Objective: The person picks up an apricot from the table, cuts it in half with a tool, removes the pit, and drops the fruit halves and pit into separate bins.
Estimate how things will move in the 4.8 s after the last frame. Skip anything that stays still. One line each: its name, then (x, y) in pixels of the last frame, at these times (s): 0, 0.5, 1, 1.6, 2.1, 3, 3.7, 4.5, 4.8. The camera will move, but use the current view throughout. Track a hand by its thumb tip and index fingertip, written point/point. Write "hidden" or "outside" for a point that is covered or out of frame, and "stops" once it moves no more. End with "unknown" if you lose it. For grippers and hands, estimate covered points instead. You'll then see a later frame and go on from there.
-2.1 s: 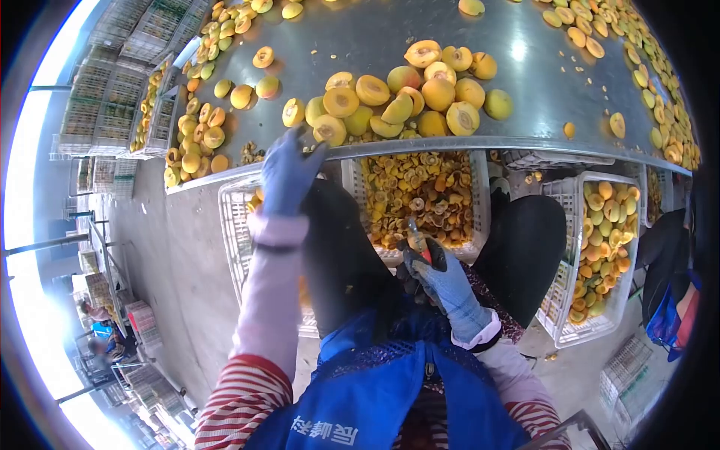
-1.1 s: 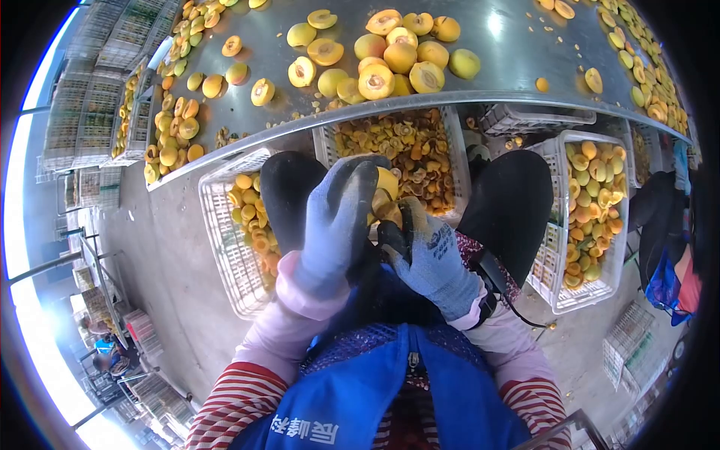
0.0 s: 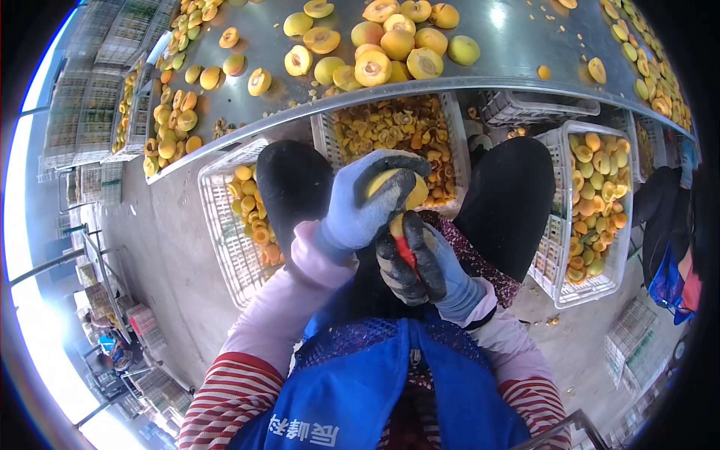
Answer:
red-handled pitting tool: (402, 240) (421, 217) (386, 209) (397, 159) (394, 209) (396, 223) (395, 246) (385, 245) (389, 253)
yellow apricot half: (399, 188) (338, 191) hidden hidden hidden hidden hidden hidden hidden
yellow apricot half: (259, 81) (259, 81) (257, 79) (365, 158) (361, 189) (382, 190) (382, 192) (373, 209) (380, 209)
left hand: (408, 179)/(413, 164) (312, 167)/(333, 167) (257, 80)/(243, 77) (353, 138)/(368, 129) (336, 166)/(367, 155) (390, 178)/(395, 171) (405, 188)/(408, 174) (363, 190)/(385, 187) (365, 189)/(396, 189)
right hand: (417, 213)/(384, 246) (428, 198)/(400, 225) (395, 184)/(369, 216) (375, 170)/(388, 143) (384, 225)/(398, 198) (382, 244)/(392, 215) (402, 228)/(381, 247) (394, 219)/(372, 259) (393, 223)/(380, 265)

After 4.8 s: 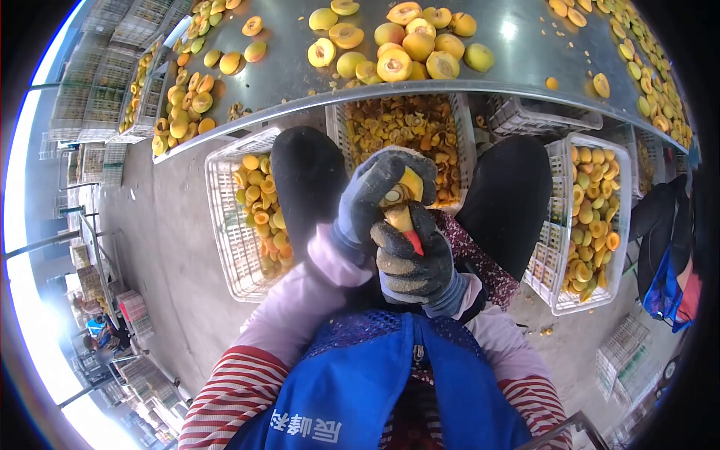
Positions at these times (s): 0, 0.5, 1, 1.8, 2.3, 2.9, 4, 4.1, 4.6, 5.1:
red-handled pitting tool: (407, 231) (416, 218) (424, 176) (407, 180) (409, 199) (421, 233) (411, 193) (415, 189) (413, 150) (412, 185)
yellow apricot half: (403, 187) (232, 174) hidden hidden hidden hidden hidden hidden hidden hidden
orange apricot half: (394, 65) (394, 65) (394, 65) (402, 155) (405, 170) (411, 178) hidden hidden hidden hidden
yellow-green apricot half: (351, 64) (351, 64) (351, 64) (351, 64) (351, 64) (351, 64) (358, 66) (360, 65) (382, 120) (407, 162)
left hand: (394, 161)/(421, 167) (246, 161)/(231, 154) (354, 66)/(346, 44) (412, 157)/(420, 126) (415, 165)/(424, 150) (433, 172)/(441, 162) (368, 73)/(355, 51) (369, 70)/(358, 51) (382, 97)/(398, 90) (422, 152)/(421, 137)
right hand: (412, 203)/(399, 241) (428, 197)/(398, 231) (439, 155)/(411, 174) (396, 202)/(411, 172) (396, 229)/(415, 181) (436, 213)/(405, 238) (418, 168)/(393, 195) (423, 161)/(397, 188) (411, 157)/(408, 153) (404, 206)/(414, 176)

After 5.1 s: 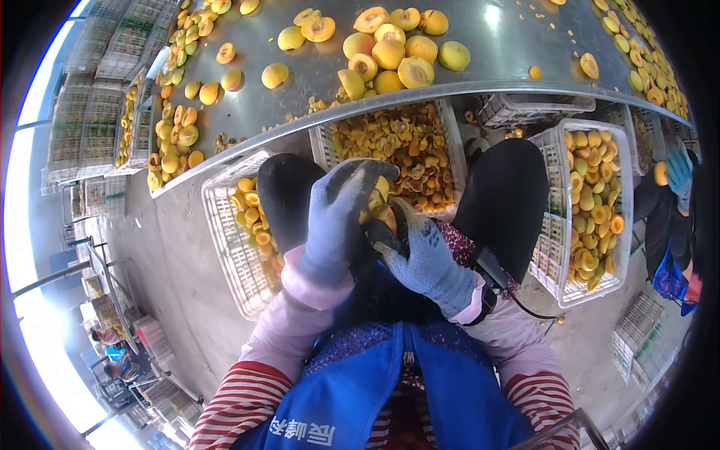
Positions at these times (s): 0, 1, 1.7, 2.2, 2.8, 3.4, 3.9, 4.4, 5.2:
red-handled pitting tool: (385, 215) (387, 228) (397, 241) (393, 214) (414, 177) (386, 224) (388, 229) (397, 255) (386, 215)
yellow-green apricot half: (377, 191) (376, 202) (259, 203) hidden hidden hidden hidden hidden hidden
yellow apricot half: (351, 84) (351, 84) (351, 84) (352, 73) (382, 177) (375, 205) (368, 201) (390, 212) hidden
left hand: (385, 186)/(387, 167) (383, 188)/(393, 185) (269, 188)/(258, 174) (363, 83)/(352, 61) (374, 143)/(392, 146) (390, 213)/(375, 175) (389, 204)/(393, 191) (385, 194)/(405, 192) (271, 87)/(254, 78)
right hand: (378, 237)/(386, 205) (378, 249)/(374, 229) (407, 211)/(381, 243) (399, 189)/(376, 219) (395, 190)/(399, 168) (375, 243)/(392, 218) (383, 247)/(376, 230) (396, 226)/(376, 271) (394, 185)/(370, 222)

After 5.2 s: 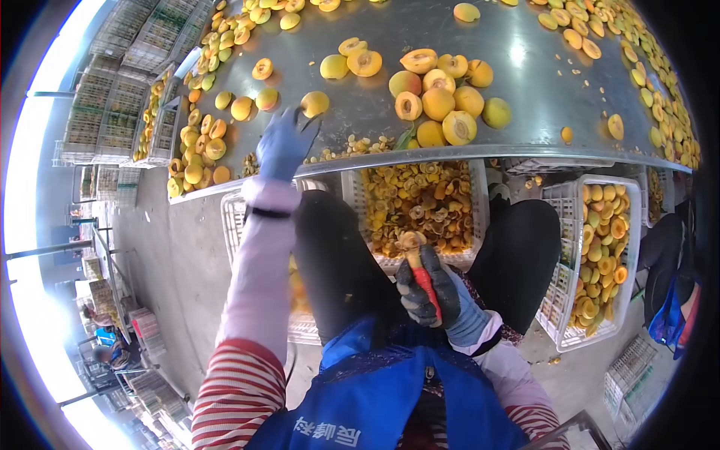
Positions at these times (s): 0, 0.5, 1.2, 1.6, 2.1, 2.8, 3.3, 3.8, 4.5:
red-handled pitting tool: (421, 273) (425, 243) (416, 276) (422, 280) (418, 285) (428, 306) (429, 300) (404, 257) (445, 241)
yellow apricot half: (314, 103) (405, 205) (414, 254) (413, 255) (400, 262) (435, 269) (294, 248) hidden hidden
orange apricot half: (408, 106) (408, 106) (408, 106) (408, 106) (408, 106) (408, 106) (408, 106) (411, 98) (407, 230)
left hand: (316, 122)/(297, 109) (388, 191)/(410, 183) (402, 241)/(414, 233) (422, 250)/(424, 238) (420, 259)/(420, 248) (430, 249)/(446, 256) (280, 234)/(292, 218) (414, 105)/(399, 83) (383, 210)/(416, 206)
right hand: (431, 246)/(406, 279) (436, 219)/(410, 239) (404, 291)/(422, 273) (409, 301)/(416, 278) (401, 298)/(410, 280) (436, 281)/(415, 313) (437, 275)/(417, 304) (410, 228)/(392, 256) (429, 263)/(433, 241)

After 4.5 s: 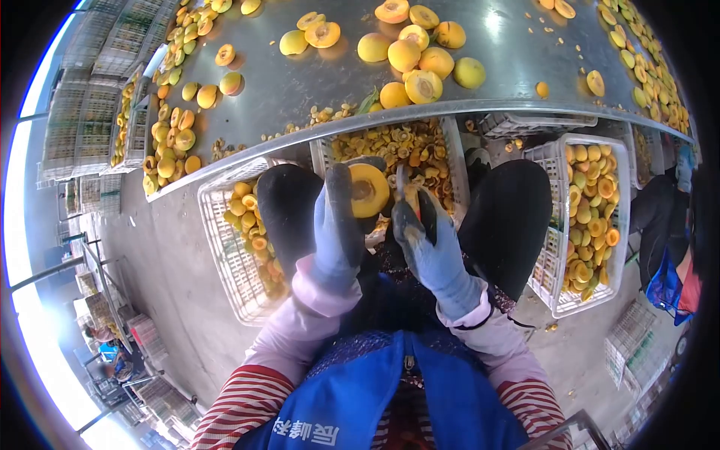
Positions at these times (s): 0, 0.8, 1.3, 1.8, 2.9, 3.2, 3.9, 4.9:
red-handled pitting tool: (411, 199) (399, 243) (390, 249) (392, 256) (406, 256) (402, 261) (435, 216) (398, 241)
orange apricot half: (367, 190) (376, 221) (379, 226) (370, 234) (343, 222) (248, 248) hidden hidden
orange-yellow apricot half: (395, 96) (395, 96) (395, 96) (395, 96) (395, 96) (395, 96) (382, 90) (389, 213)
left hand: (334, 168)/(374, 163) (390, 217)/(393, 207) (387, 214)/(392, 212) (390, 230)/(390, 222) (319, 200)/(351, 198) (253, 245)/(247, 239) (395, 100)/(381, 78) (401, 209)/(408, 194)
right hand: (395, 225)/(398, 200) (380, 265)/(391, 230) (374, 270)/(385, 239) (376, 277)/(381, 239) (418, 226)/(394, 261) (412, 231)/(386, 265) (449, 187)/(421, 206) (398, 257)/(381, 252)

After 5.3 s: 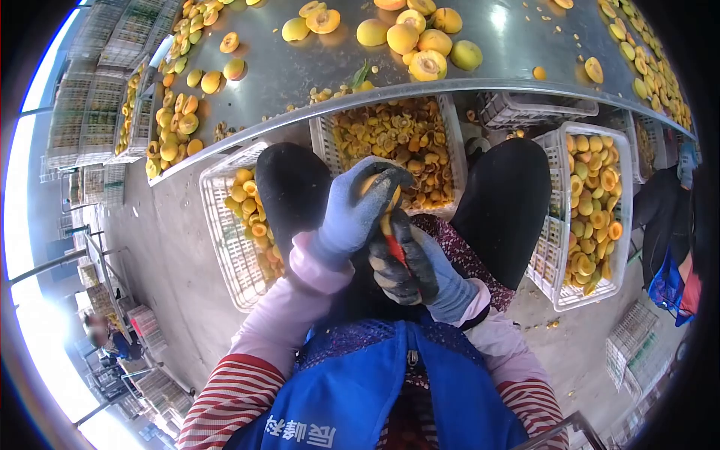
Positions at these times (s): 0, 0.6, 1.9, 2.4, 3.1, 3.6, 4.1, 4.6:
red-handled pitting tool: (393, 241) (386, 249) (468, 174) (462, 177) (456, 164) (402, 197) (398, 208) (395, 220)
yellow-green apricot half: (428, 65) (428, 65) (414, 72) (389, 59) (413, 150) (389, 179) (392, 182) (383, 191)
left hand: (393, 179)/(403, 176) (379, 183)/(404, 195) (412, 81)/(397, 56) (395, 75)/(395, 40) (436, 160)/(421, 124) (359, 149)/(387, 146) (378, 171)/(385, 163) (394, 184)/(398, 171)
right hand: (405, 212)/(380, 254) (393, 217)/(366, 254) (478, 151)/(457, 159) (475, 149)/(450, 160) (422, 178)/(443, 138) (395, 215)/(415, 199) (384, 232)/(405, 197) (384, 240)/(389, 213)

